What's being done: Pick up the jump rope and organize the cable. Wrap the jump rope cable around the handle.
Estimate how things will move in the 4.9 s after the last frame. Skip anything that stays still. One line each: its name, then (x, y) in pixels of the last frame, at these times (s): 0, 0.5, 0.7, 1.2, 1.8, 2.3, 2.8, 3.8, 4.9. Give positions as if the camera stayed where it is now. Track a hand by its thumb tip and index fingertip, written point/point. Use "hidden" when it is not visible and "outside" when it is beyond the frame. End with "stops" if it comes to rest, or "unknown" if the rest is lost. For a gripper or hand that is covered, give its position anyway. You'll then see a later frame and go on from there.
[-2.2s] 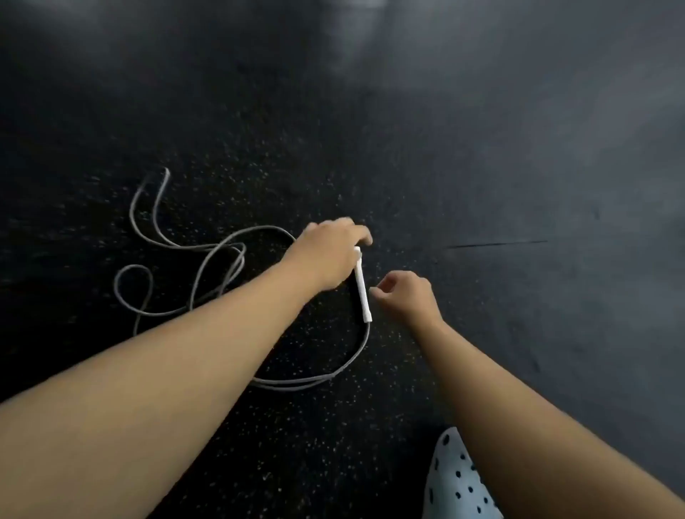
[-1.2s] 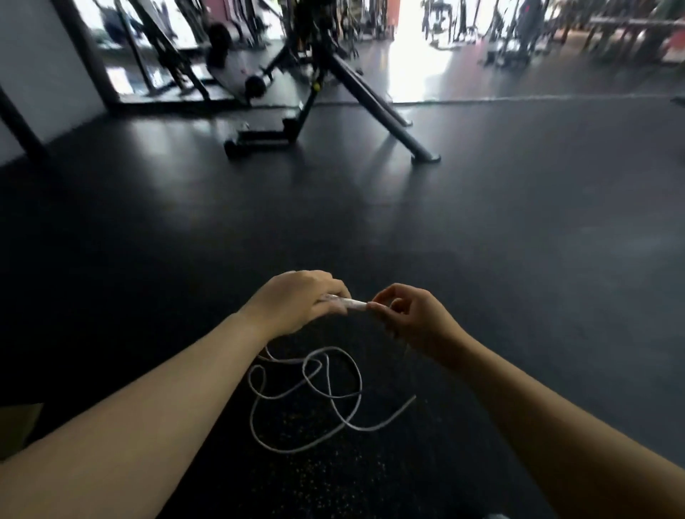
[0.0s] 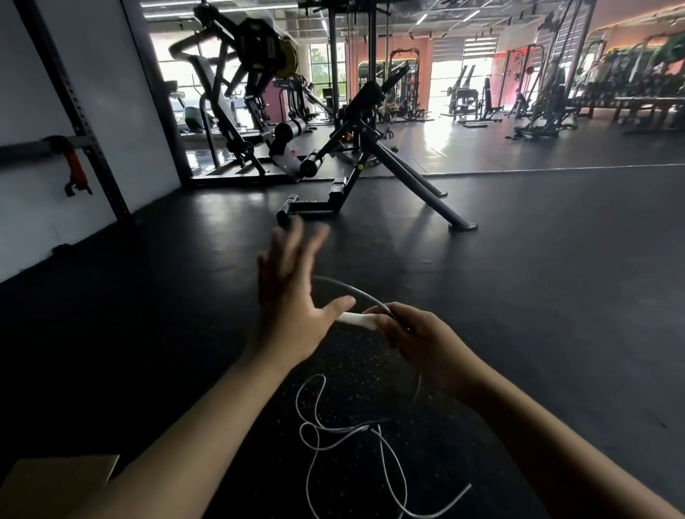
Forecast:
jump rope with white handle and gray cable: (351, 319) (329, 344) (345, 348) (340, 280) (357, 298) (357, 329) (325, 259) (349, 317) (352, 253)
left hand: (354, 296)/(326, 229) (385, 324)/(381, 327) (376, 292)/(380, 312) (305, 246)/(323, 245) (359, 272)/(362, 254) (377, 314)/(368, 333) (312, 220)/(333, 230) (343, 285)/(311, 200) (317, 224)/(326, 237)
right hand: (376, 318)/(362, 321) (381, 309)/(384, 311) (405, 293)/(396, 305) (375, 307)/(369, 316) (378, 306)/(370, 308) (385, 311)/(382, 305) (405, 275)/(381, 294) (382, 282)/(380, 292) (370, 268)/(359, 285)

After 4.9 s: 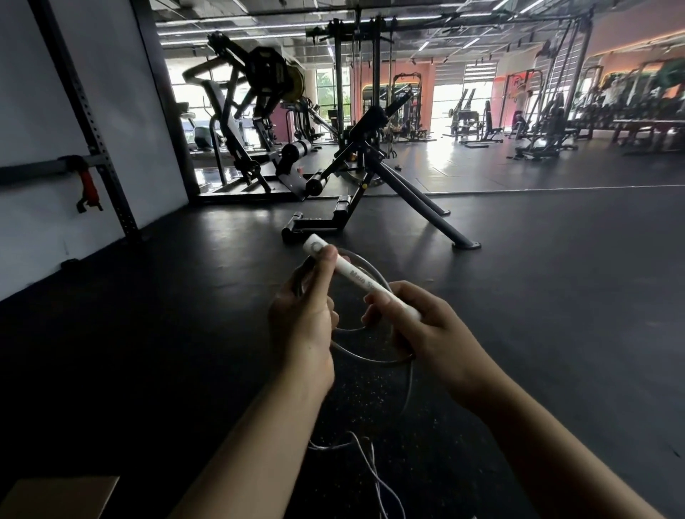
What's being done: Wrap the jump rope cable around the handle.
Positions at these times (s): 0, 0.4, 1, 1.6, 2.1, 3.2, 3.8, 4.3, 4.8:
jump rope with white handle and gray cable: (361, 278) (354, 285) (364, 340) (333, 283) (343, 289) (372, 356) (358, 303) (375, 355) (350, 331)
left hand: (327, 250)/(335, 261) (322, 268)/(336, 276) (378, 326)/(366, 348) (334, 262)/(352, 279) (344, 273)/(366, 269) (383, 331)/(380, 318) (344, 285)/(354, 299) (401, 366)/(381, 351) (371, 299)/(359, 329)
right hand: (379, 294)/(367, 310) (382, 292)/(372, 312) (375, 319)/(378, 313) (403, 283)/(367, 310) (377, 291)/(361, 292) (416, 287)/(396, 321) (390, 304)/(380, 335) (379, 332)/(394, 356) (440, 279)/(413, 334)

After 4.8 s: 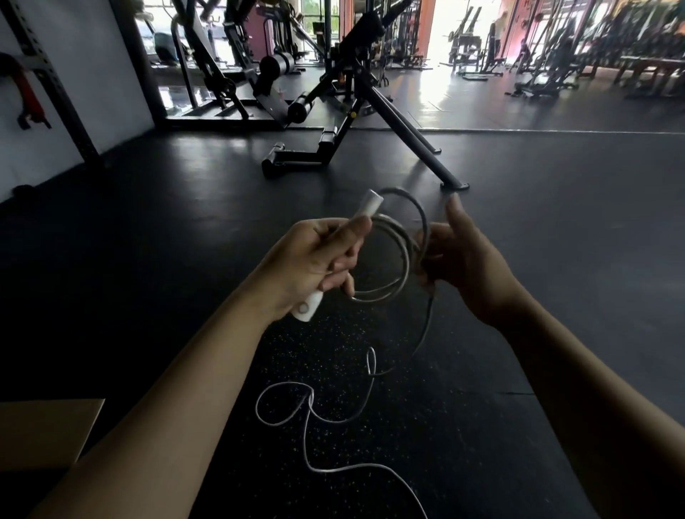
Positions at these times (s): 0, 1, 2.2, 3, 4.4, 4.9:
jump rope with white handle and gray cable: (342, 255) (367, 276) (349, 259) (350, 309) (355, 271) (365, 327)
left hand: (369, 216)/(353, 251) (361, 257)/(346, 205) (334, 234)/(345, 251) (383, 300)/(367, 298) (348, 252)/(359, 261) (394, 347)/(394, 286)
right hand: (445, 199)/(410, 260) (387, 264)/(403, 279) (382, 253)/(364, 276) (361, 271)/(377, 297) (376, 267)/(371, 281) (370, 312)/(372, 300)

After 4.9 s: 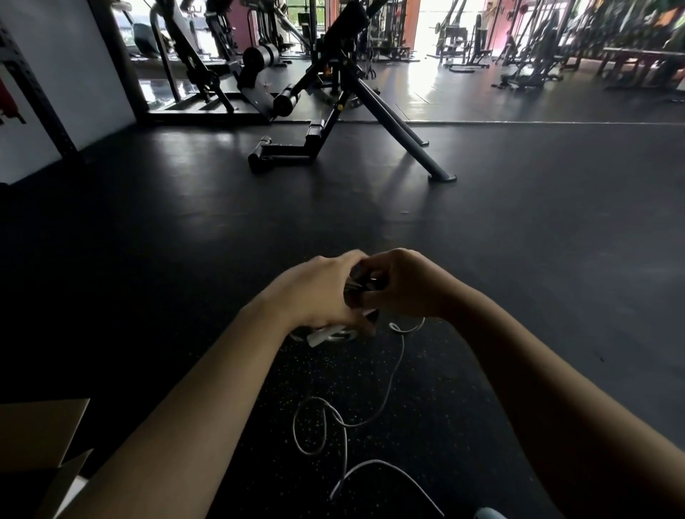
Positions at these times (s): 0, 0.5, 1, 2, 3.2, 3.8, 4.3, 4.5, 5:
jump rope with white handle and gray cable: (348, 316) (352, 282) (332, 235) (351, 306) (339, 250) (363, 308) (365, 298) (336, 236) (342, 231)
left hand: (377, 334)/(377, 274) (369, 276)/(365, 272) (317, 210)/(330, 221) (379, 307)/(371, 305) (345, 221)/(349, 244) (388, 332)/(390, 256) (382, 281)/(381, 263) (337, 210)/(336, 218) (332, 218)/(334, 219)
right hand: (353, 301)/(355, 289) (394, 219)/(393, 279) (377, 231)/(341, 264) (351, 270)/(355, 297) (355, 246)/(347, 259) (371, 290)/(375, 283) (406, 207)/(392, 255) (420, 212)/(390, 266) (366, 227)/(354, 248)

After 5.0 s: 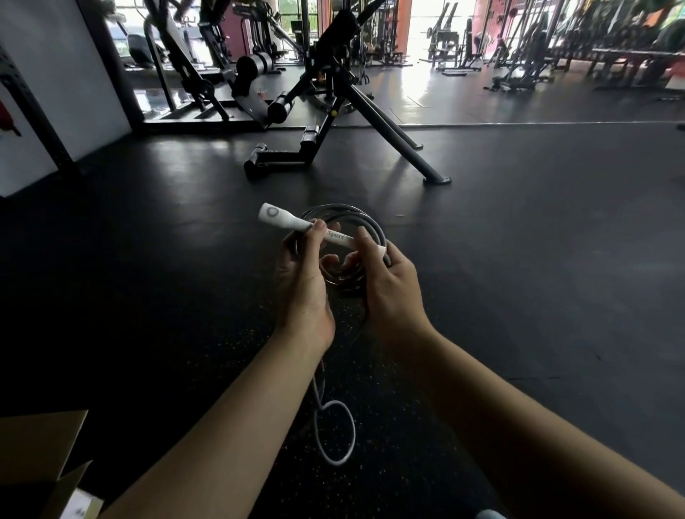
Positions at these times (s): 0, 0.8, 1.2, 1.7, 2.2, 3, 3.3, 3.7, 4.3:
jump rope with white handle and gray cable: (334, 238) (348, 293) (312, 235) (326, 244) (352, 308) (334, 234) (346, 240) (347, 277) (338, 250)
left hand: (323, 225)/(326, 226) (376, 290)/(359, 294) (297, 199)/(309, 230) (333, 225)/(341, 239) (386, 336)/(387, 249) (316, 200)/(327, 213) (330, 220)/(333, 221) (364, 290)/(358, 234) (345, 227)/(336, 252)
right hand: (357, 234)/(346, 255) (357, 250)/(364, 286) (389, 228)/(359, 274) (347, 249)/(346, 261) (358, 295)/(363, 280) (381, 221)/(353, 267) (371, 232)/(354, 262) (356, 253)/(355, 276) (388, 220)/(401, 285)

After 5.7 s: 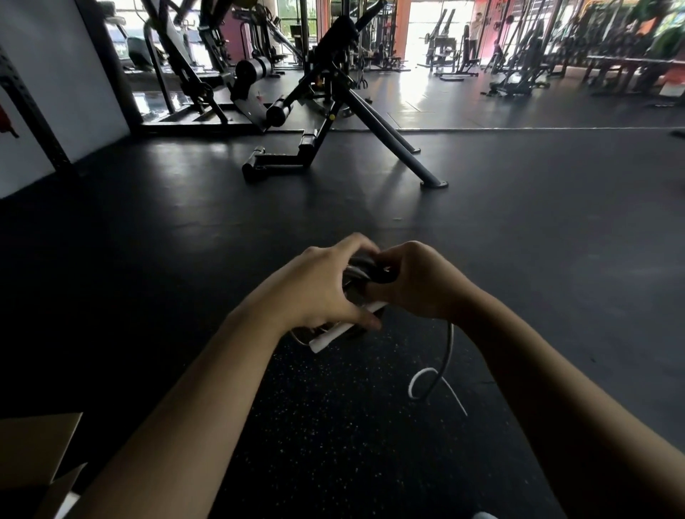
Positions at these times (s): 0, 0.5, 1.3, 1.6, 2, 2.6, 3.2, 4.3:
jump rope with white handle and gray cable: (353, 305) (335, 298) (330, 237) (342, 243) (342, 259) (339, 287) (339, 287) (330, 251)
left hand: (382, 331)/(383, 261) (360, 310)/(351, 288) (322, 209)/(331, 215) (338, 224)/(342, 232) (343, 232)/(310, 209) (350, 290)/(346, 285) (352, 275)/(347, 279) (313, 226)/(338, 237)
right hand: (359, 291)/(365, 289) (362, 291)/(366, 282) (354, 226)/(334, 253) (367, 230)/(354, 245) (357, 233)/(355, 259) (364, 260)/(349, 272) (371, 229)/(380, 300) (347, 239)/(337, 251)

